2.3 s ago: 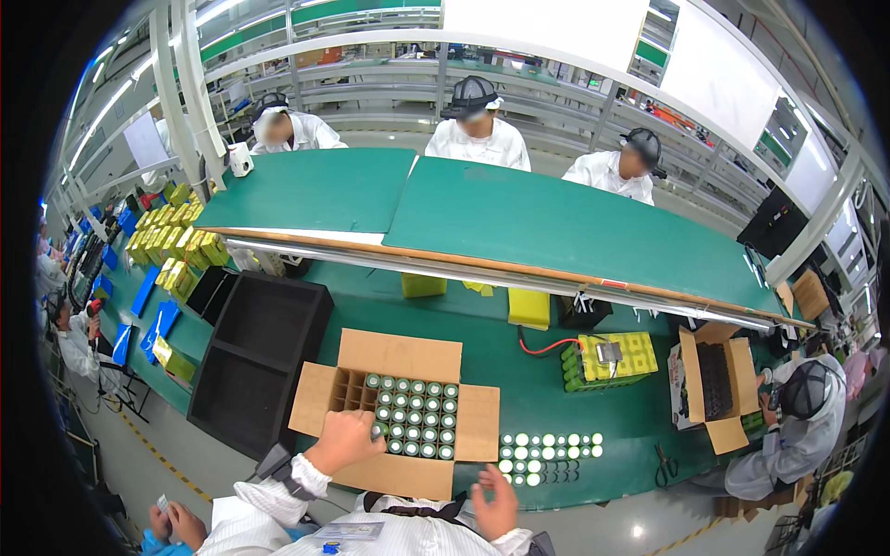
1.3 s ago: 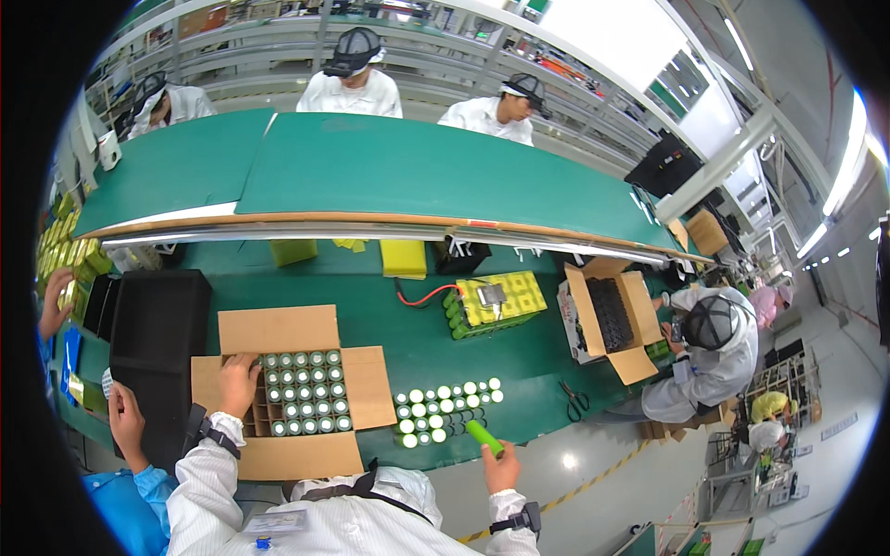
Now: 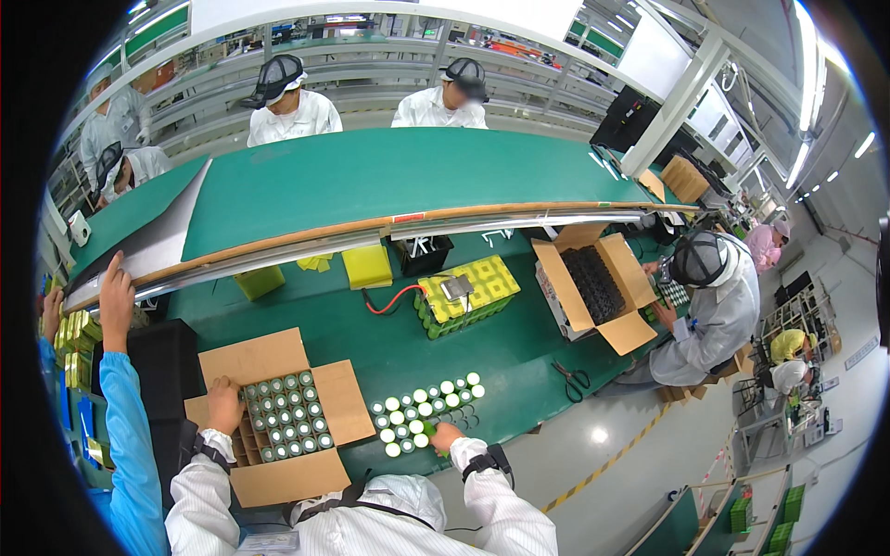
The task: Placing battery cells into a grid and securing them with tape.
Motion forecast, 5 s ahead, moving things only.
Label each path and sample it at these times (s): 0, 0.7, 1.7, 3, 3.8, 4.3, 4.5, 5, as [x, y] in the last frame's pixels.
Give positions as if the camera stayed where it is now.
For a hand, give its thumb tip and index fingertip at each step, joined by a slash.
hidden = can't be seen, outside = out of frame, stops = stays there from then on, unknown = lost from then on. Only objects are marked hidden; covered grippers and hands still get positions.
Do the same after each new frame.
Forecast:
green cylindrical battery cell: [236, 393] [239, 395] [360, 449] [439, 445] [441, 458] [440, 440] stops
left hand: [242, 407]/[238, 392] [244, 404]/[239, 391] [317, 437]/[307, 407] [277, 466]/[266, 456] [275, 464]/[264, 459] [281, 463]/[270, 457] [284, 463]/[275, 456] [283, 463]/[269, 462]
right hand: [426, 437]/[433, 441] [427, 432]/[435, 415] [384, 461]/[392, 443] [440, 452]/[450, 441] [438, 447]/[434, 450] [443, 432]/[438, 430] [456, 425]/[442, 429] [474, 436]/[475, 440]

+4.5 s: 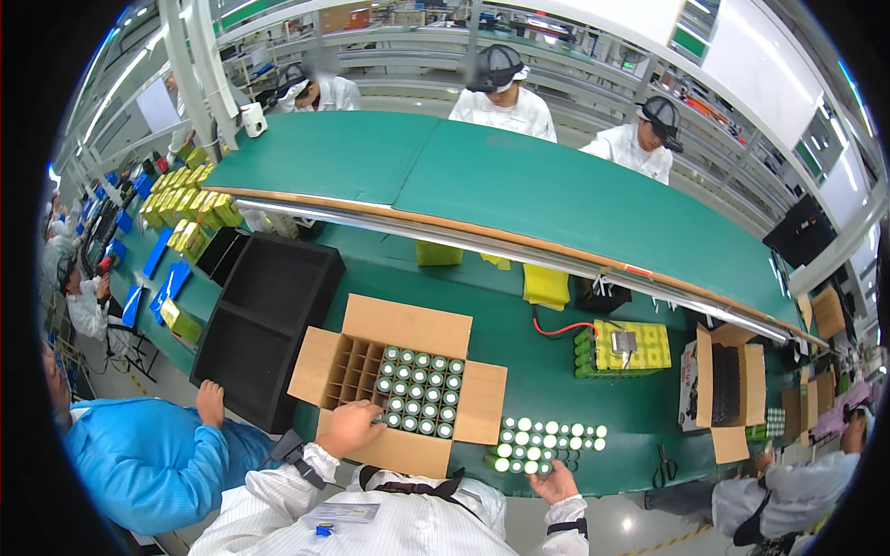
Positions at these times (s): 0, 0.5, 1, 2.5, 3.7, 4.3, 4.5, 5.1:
green cylindrical battery cell: hidden [374, 414] [378, 412] [553, 465] hidden [560, 453] stops
green cylindrical battery cell: hidden hidden hidden [378, 382] [398, 394] [581, 477] [573, 480] [554, 474]
left hand: [382, 426]/[375, 416] [378, 424]/[365, 417] [377, 423]/[367, 411] [371, 392]/[364, 378] [381, 397]/[377, 379] [393, 377]/[388, 369] [382, 369]/[374, 360] [373, 369]/[368, 352]
right hand: [551, 460]/[537, 458] [561, 477]/[558, 480] [541, 476]/[546, 471] [545, 470]/[557, 466] [519, 458]/[534, 443] [559, 484]/[566, 481] [558, 493]/[574, 488] [536, 478]/[548, 473]

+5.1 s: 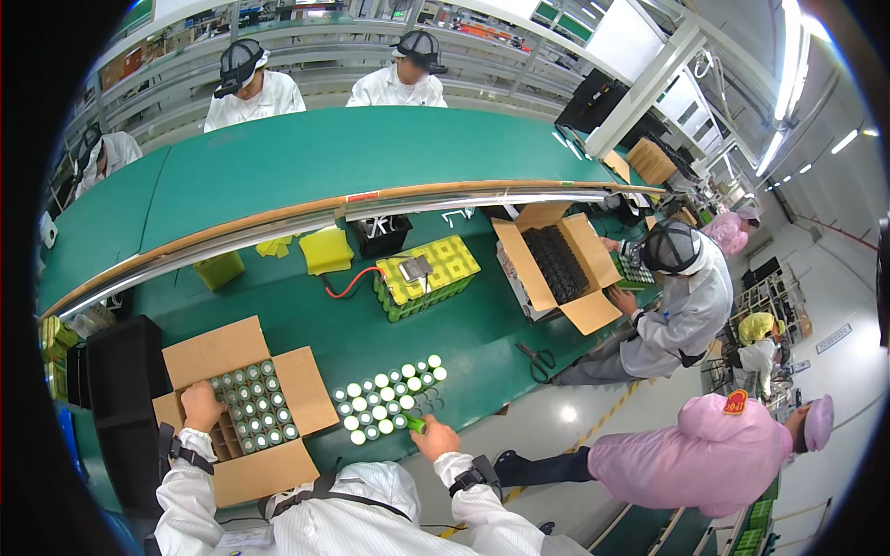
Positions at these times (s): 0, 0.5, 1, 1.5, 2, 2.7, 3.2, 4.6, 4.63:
green cylindrical battery cell: [217, 398] [206, 400] [204, 420] [398, 419] [446, 415] [422, 398] stops
green cylindrical battery cell: [216, 384] [216, 384] [216, 384] [216, 384] [216, 384] [211, 385] [210, 385] [476, 428] [479, 425]
left hand: [221, 408]/[208, 395] [216, 410]/[205, 402] [236, 429]/[224, 412] [283, 428]/[275, 409] [210, 393]/[204, 386] [215, 391]/[211, 381] [220, 388]/[212, 387] [253, 459]/[250, 441] [252, 458]/[249, 442]
right hand: [413, 432]/[422, 421] [416, 422]/[427, 401] [322, 454]/[328, 424] [396, 437]/[403, 432] [434, 424]/[445, 418] [414, 406]/[417, 398] [432, 423]/[437, 413] [461, 423]/[470, 417] [462, 423]/[471, 417]

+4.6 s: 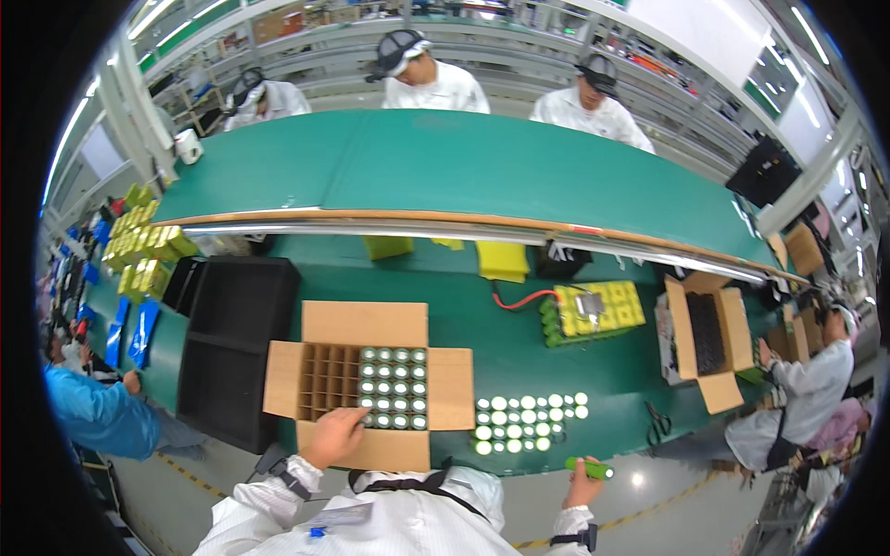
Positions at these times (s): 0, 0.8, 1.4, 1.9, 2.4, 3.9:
green cylindrical battery cell: [590, 467] [543, 441] [555, 439] stops
green cylindrical battery cell: [367, 420] [365, 418] [363, 417] [385, 441] [599, 446] [565, 422]
left hand: [360, 428]/[364, 413] [348, 420]/[348, 401] [363, 421]/[361, 409] [376, 455]/[373, 425] [348, 405]/[352, 394] [367, 413]/[356, 400]
right hand: [573, 460]/[582, 457] [529, 443]/[540, 433] [534, 459]/[545, 449] [376, 444]/[378, 416] [578, 445]/[589, 442] [567, 443]/[570, 429]

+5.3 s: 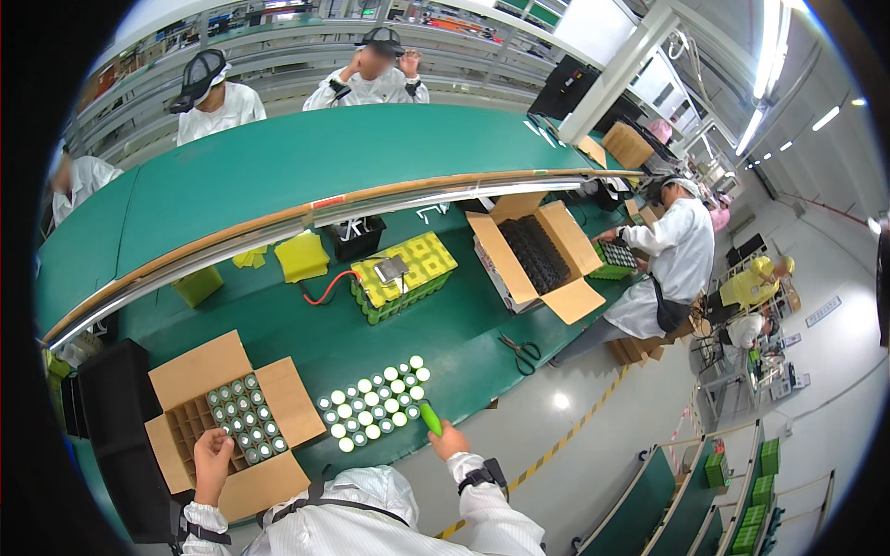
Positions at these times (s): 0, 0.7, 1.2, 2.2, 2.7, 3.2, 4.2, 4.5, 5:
green cylindrical battery cell: [220, 414] [220, 414] [219, 428] hidden hidden [205, 433] [464, 411] [437, 409] [434, 402]
left hand: [228, 442]/[225, 435] [235, 444]/[229, 437] [229, 437]/[220, 435] [228, 433]/[213, 431] [225, 428]/[214, 424] [199, 426]/[191, 410] [266, 451]/[265, 448] [264, 453]/[263, 452] [283, 451]/[282, 451]
right hand: [430, 434]/[441, 425] [433, 414]/[439, 398] [423, 412]/[429, 397] [413, 429]/[420, 416] [416, 437]/[421, 421] [370, 447]/[372, 432] [457, 422]/[467, 419] [435, 423]/[445, 410] [430, 417]/[437, 403]

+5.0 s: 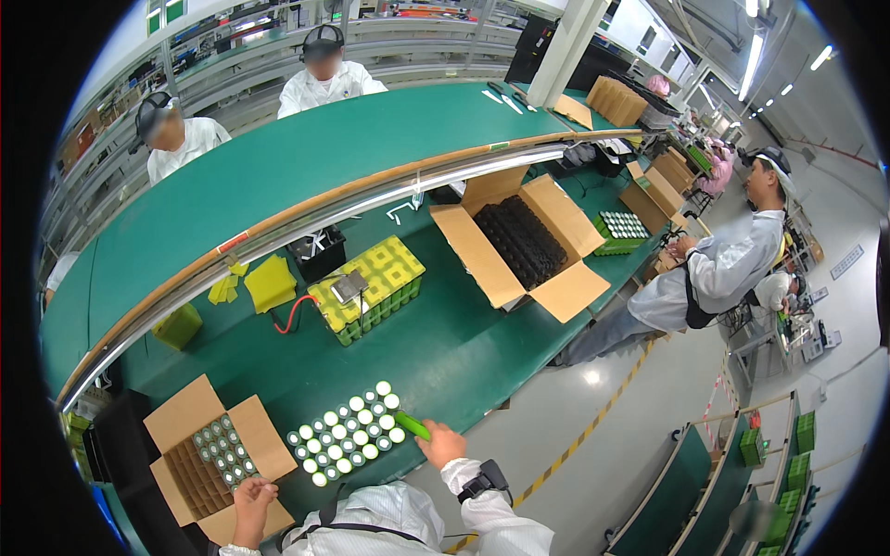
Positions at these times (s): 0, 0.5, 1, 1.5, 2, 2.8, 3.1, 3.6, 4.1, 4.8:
green cylindrical battery cell: [413, 425] [414, 414] [415, 418] [419, 409] [433, 395] [400, 414] stops
green cylindrical battery cell: [204, 455] [204, 455] [204, 455] [204, 455] [204, 455] [208, 451] [200, 455] [242, 490] [404, 471] [439, 426]
left hand: [267, 486]/[266, 485] [274, 507]/[274, 506] [256, 505]/[258, 506] [241, 501]/[241, 499] [216, 456]/[210, 452] [225, 458]/[214, 455] [215, 460]/[203, 453] [235, 490]/[225, 471] [319, 473]/[327, 468] [238, 490]/[253, 476]
right hand: [417, 438]/[424, 422] [405, 421]/[415, 409] [416, 426]/[425, 419] [414, 416]/[422, 408] [430, 402]/[433, 395] [401, 443]/[401, 429] [359, 483]/[358, 466] [311, 521]/[318, 469] [411, 477]/[416, 458] [433, 417]/[438, 414]

